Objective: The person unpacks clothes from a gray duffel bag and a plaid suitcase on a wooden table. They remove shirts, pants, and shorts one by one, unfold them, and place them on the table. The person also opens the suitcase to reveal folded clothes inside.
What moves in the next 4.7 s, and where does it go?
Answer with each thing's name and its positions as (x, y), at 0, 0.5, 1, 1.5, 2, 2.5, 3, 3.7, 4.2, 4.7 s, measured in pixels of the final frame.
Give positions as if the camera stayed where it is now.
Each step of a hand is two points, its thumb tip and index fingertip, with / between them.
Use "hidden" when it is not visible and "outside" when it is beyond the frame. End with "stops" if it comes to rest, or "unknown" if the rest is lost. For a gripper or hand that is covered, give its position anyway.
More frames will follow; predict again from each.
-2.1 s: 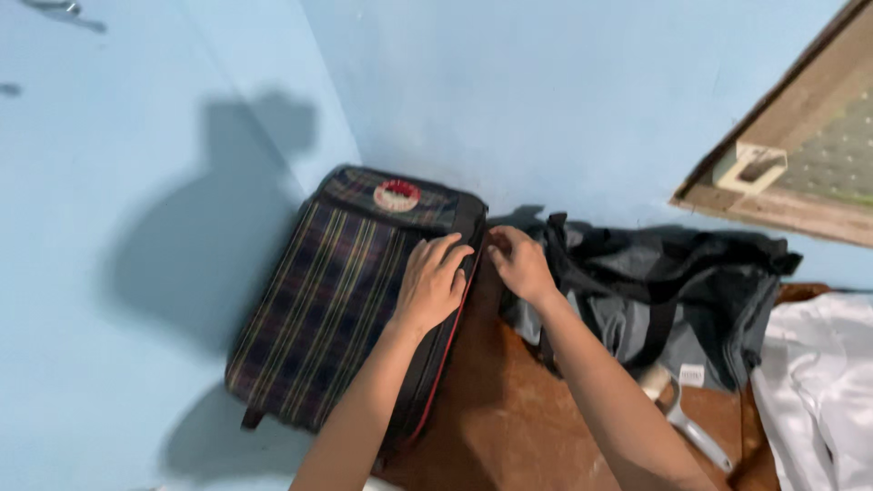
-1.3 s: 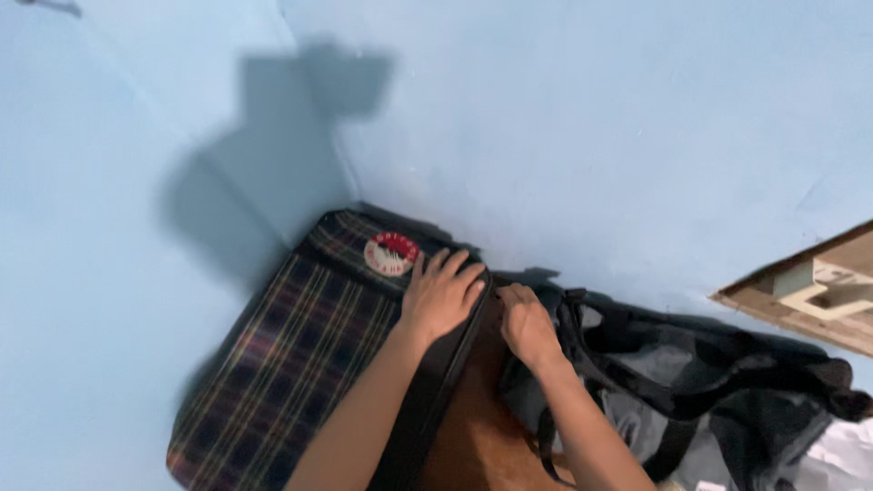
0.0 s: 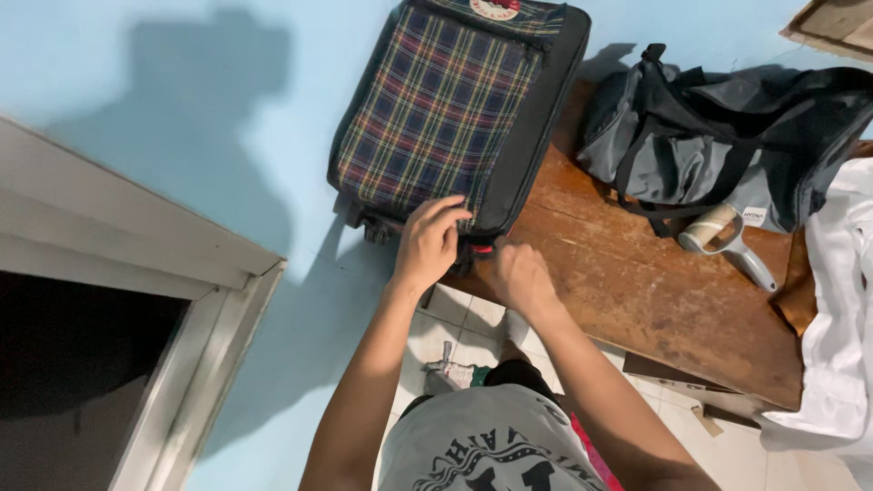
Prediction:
plaid suitcase: (457, 123) (468, 120) (469, 115) (455, 118) (469, 126) (476, 114) (495, 121) (479, 131) (470, 140) (475, 146)
left hand: (451, 222)/(464, 213) (392, 240)/(400, 227) (348, 247)/(352, 232) (470, 254)/(466, 214) (475, 241)/(463, 206) (508, 211)/(482, 175) (515, 195)/(480, 167) (378, 187)/(354, 179) (344, 189)/(349, 196) (391, 215)/(367, 195)
right hand: (495, 264)/(500, 245) (419, 231)/(426, 237) (363, 230)/(366, 216) (500, 239)/(496, 232) (492, 234)/(519, 217) (527, 226)/(527, 208) (484, 236)/(486, 214) (393, 239)/(385, 198) (374, 234)/(374, 211) (403, 239)/(399, 210)

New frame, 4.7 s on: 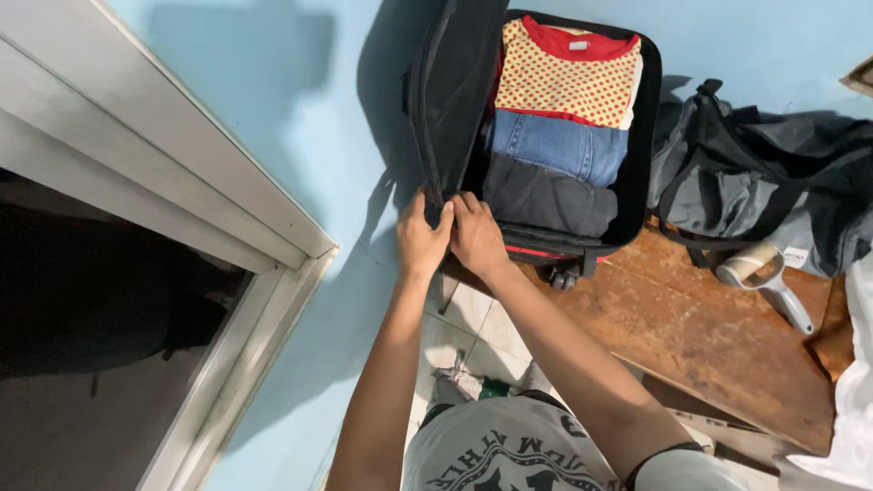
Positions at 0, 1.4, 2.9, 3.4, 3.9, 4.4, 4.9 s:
charcoal gray jeans: (550, 199) (550, 199) (550, 199) (559, 208) (599, 204) (653, 255) (769, 456)
left hand: (448, 201)/(427, 181) (484, 205)/(496, 232) (440, 224)/(467, 257) (527, 204)/(496, 184) (549, 207)/(531, 179) (591, 242)/(573, 204) (688, 406)/(702, 375)
right hand: (451, 229)/(451, 201) (510, 226)/(513, 169) (508, 249)/(506, 233) (587, 220)/(633, 184) (659, 190)/(662, 174) (716, 299)/(733, 300) (702, 489)/outside

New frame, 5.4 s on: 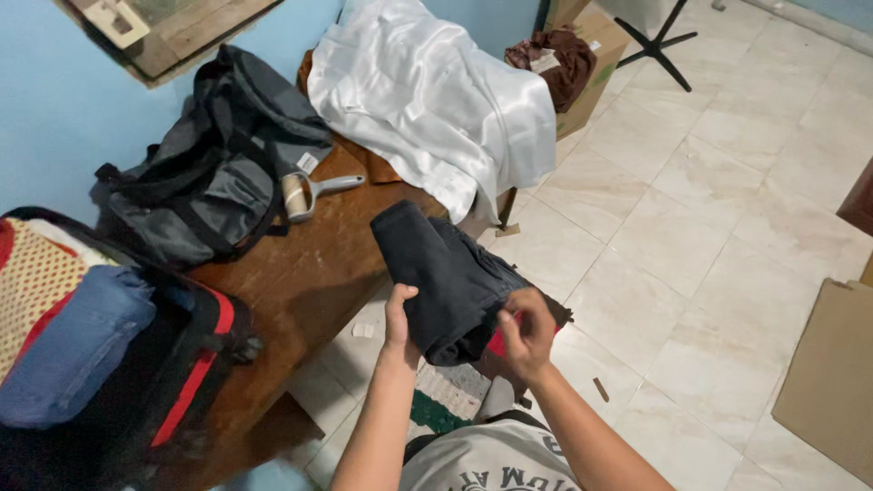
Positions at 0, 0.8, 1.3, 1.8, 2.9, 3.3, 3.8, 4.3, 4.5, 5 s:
charcoal gray jeans: (443, 284) (506, 266) (536, 290) (522, 250) (507, 263) (523, 223) (495, 179) (437, 143) (421, 134) (399, 133)
left hand: (412, 291)/(432, 273) (431, 255)/(457, 241) (454, 244)/(465, 232) (533, 301)/(496, 205) (462, 235)/(477, 201) (480, 201)/(481, 193) (425, 160)/(418, 146) (338, 76)/(333, 73) (314, 53)/(312, 52) (268, 46)/(265, 47)
right hand: (498, 310)/(507, 302) (599, 253)/(593, 239) (573, 221)/(580, 218) (552, 189)/(556, 190) (610, 197)/(599, 198) (640, 148)/(628, 143) (599, 56)/(576, 76) outside/(484, 11) outside outside

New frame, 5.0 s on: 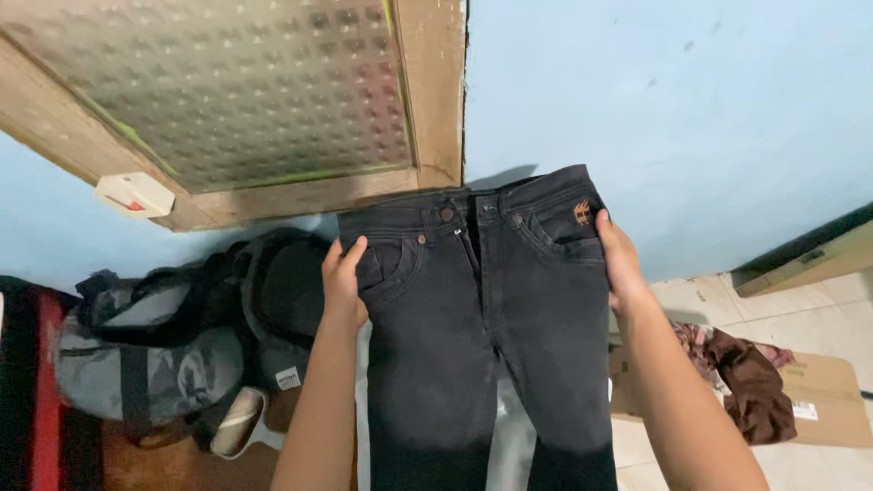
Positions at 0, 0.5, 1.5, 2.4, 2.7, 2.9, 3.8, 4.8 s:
charcoal gray jeans: (484, 334) (471, 338) (510, 262) stops
left hand: (361, 244)/(364, 232) (453, 309)/(442, 280) outside outside outside outside outside/(24, 482) outside
right hand: (606, 215)/(581, 219) (495, 284)/(499, 254) (392, 449)/(403, 415) outside/(11, 371) outside/(51, 342) outside/(34, 350) outside outside

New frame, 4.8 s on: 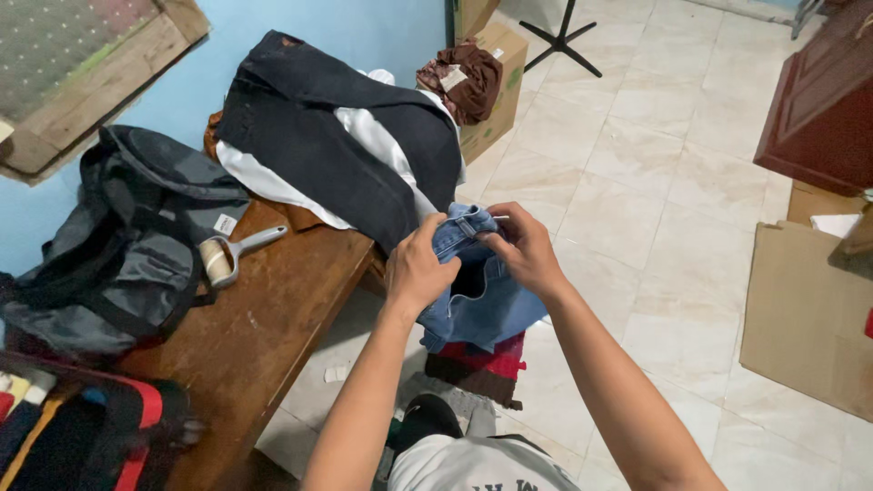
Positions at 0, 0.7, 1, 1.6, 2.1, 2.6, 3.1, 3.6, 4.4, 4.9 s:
blue jeans: (477, 284) (481, 176) (473, 180) (416, 139) (381, 146) (325, 131) (304, 143) (326, 154) (304, 160) (304, 160)
left hand: (453, 259)/(444, 217) (413, 185)/(432, 138) (431, 176)/(445, 150) (331, 158)/(318, 147) (280, 127)/(261, 128) (167, 122)/(192, 123) (161, 141)/(165, 146) (288, 157)/(270, 150) (392, 198)/(369, 194) (333, 256)/(314, 256)
right hand: (476, 236)/(481, 213) (514, 126)/(514, 120) (518, 90)/(516, 81) (457, 39)/(453, 35) (409, 79)/(405, 91) (304, 12)/(302, 33) (271, 37)/(282, 53) (293, 97)/(281, 79) (393, 142)/(375, 123) (339, 189)/(323, 185)

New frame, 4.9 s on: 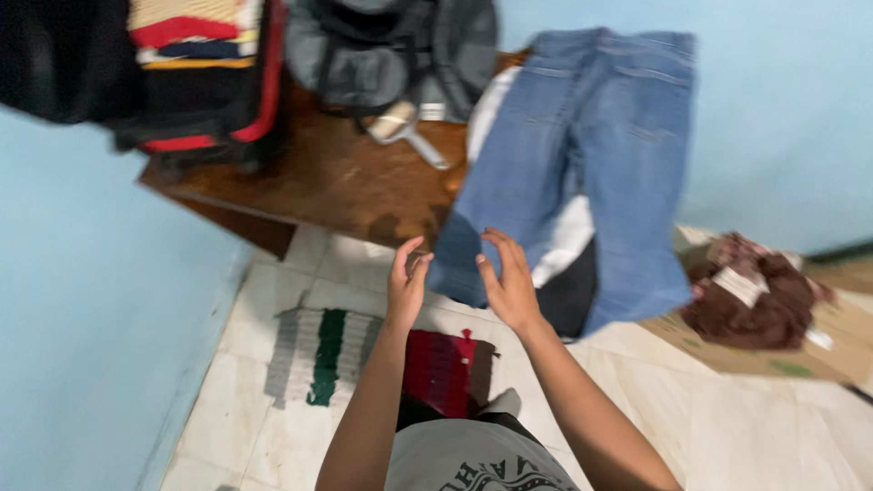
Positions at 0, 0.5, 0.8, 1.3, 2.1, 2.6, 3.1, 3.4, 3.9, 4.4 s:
greenish black jeans: (194, 93) (194, 93) (194, 93) (194, 93) (189, 77) (238, 101) (306, 179) (374, 311) outside outside
left hand: (424, 259)/(422, 239) (225, 226)/(222, 211) (178, 175)/(174, 159) (169, 93)/(169, 82) (164, 103)/(172, 101) (216, 135)/(250, 140) (256, 173)/(296, 152) (351, 282)/(389, 260) outside/(481, 444) outside
right hand: (481, 259)/(484, 238) (265, 173)/(267, 154) (225, 118)/(230, 99) (267, 134)/(286, 105) (223, 73)/(222, 69) (277, 101)/(283, 91) (368, 272)/(368, 249) (430, 410)/(425, 375) outside outside

